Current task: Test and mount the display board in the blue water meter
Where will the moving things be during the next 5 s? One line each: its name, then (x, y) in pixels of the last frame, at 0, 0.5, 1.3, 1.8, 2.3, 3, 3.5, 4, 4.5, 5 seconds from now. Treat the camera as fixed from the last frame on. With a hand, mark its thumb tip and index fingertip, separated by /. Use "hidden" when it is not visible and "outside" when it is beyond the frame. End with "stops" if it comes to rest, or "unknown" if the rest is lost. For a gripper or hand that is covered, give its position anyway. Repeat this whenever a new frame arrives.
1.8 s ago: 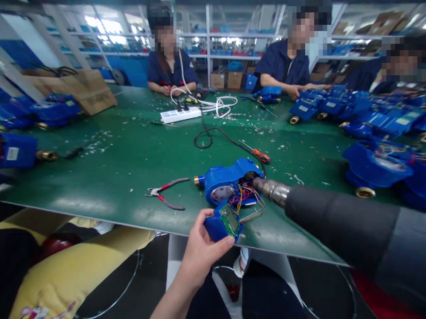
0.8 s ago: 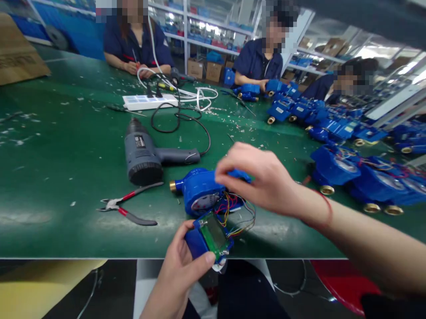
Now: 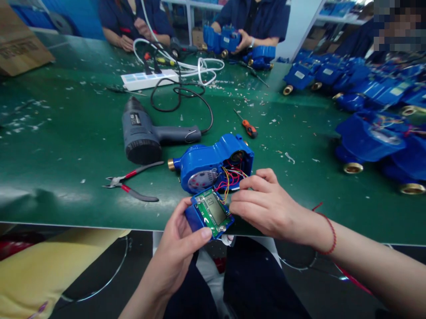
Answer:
display board in blue holder: (211, 213) (210, 213) (229, 221) (229, 222) (231, 220) (232, 221) (237, 220) (237, 223) (236, 226) (231, 225)
left hand: (213, 224)/(203, 197) (216, 224)/(201, 199) (230, 199)/(231, 205) (228, 204)/(228, 206) (230, 199)/(230, 210) (232, 196)/(232, 206) (235, 195)/(237, 199) (243, 196)/(238, 206) (247, 199)/(240, 207) (242, 196)/(235, 206)
right hand: (236, 208)/(233, 212) (251, 198)/(245, 200) (239, 195)/(240, 202) (238, 196)/(240, 203) (241, 194)/(241, 202) (276, 182)/(273, 174) (245, 197)/(241, 200) (255, 192)/(252, 198) (252, 196)/(247, 200) (275, 191)/(275, 200)

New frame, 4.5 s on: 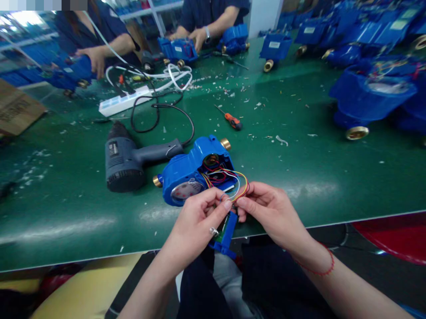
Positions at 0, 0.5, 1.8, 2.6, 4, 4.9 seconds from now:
left hand: (233, 201)/(230, 210) (228, 198)/(226, 209) (230, 198)/(227, 209) (229, 199)/(228, 210) (232, 199)/(233, 205) (217, 189)/(214, 196)
right hand: (234, 199)/(234, 202) (261, 185)/(265, 194) (236, 199)/(239, 189) (231, 200)/(234, 209) (234, 199)/(238, 206) (227, 203)/(234, 207)

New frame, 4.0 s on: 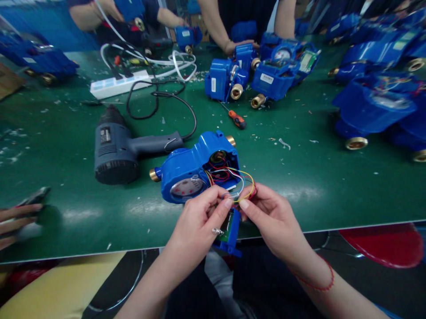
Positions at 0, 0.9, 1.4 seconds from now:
left hand: (235, 200)/(235, 206) (222, 189)/(217, 196) (222, 190)/(217, 195)
right hand: (239, 200)/(242, 208) (232, 204)/(238, 208) (234, 199)/(235, 191)

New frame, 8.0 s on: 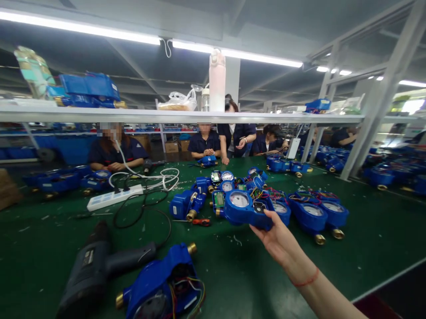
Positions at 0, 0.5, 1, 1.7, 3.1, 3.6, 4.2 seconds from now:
blue water meter with brass fittings: (248, 209) (244, 248) (241, 237) stops
right hand: (263, 209)/(261, 207) (261, 243)/(257, 240) (259, 243)/(259, 248) (196, 309)/(201, 304) (186, 313)/outside (187, 317)/outside (186, 316)/outside

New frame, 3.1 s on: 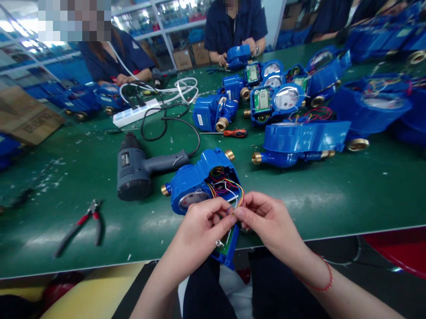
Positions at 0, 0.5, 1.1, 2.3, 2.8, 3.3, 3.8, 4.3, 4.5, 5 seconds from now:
left hand: (237, 217)/(235, 224) (235, 209)/(235, 209) (232, 200)/(229, 210) (222, 209)/(216, 211) (223, 206)/(216, 215) (218, 203)/(211, 208) (218, 202)/(212, 207) (218, 202)/(213, 209) (218, 202)/(213, 209) (218, 202)/(216, 211)
right hand: (231, 210)/(236, 215) (233, 213)/(238, 221) (231, 212)/(235, 217) (224, 213)/(223, 220) (222, 208)/(224, 220) (222, 210)/(217, 219) (220, 210)/(219, 220) (220, 210)/(221, 220) (221, 211)/(222, 221) (223, 213)/(224, 220)

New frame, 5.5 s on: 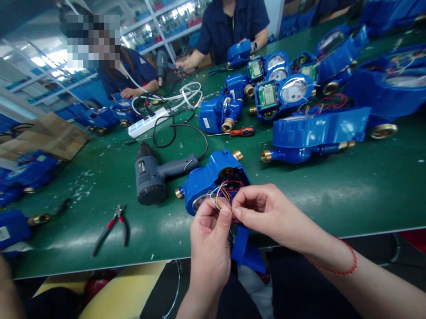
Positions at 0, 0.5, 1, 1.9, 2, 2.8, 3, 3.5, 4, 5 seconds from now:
display board in blue holder: (240, 245) (240, 245) (241, 239) (214, 244) (215, 243) (216, 233) stops
right hand: (234, 213)/(235, 220) (233, 211)/(235, 218) (259, 186)/(270, 206) (231, 216)/(230, 225) (230, 220)/(229, 229) (244, 200)/(239, 205) (228, 232)/(237, 229) (266, 185)/(274, 206) (231, 228)/(235, 231) (232, 234)/(235, 233)

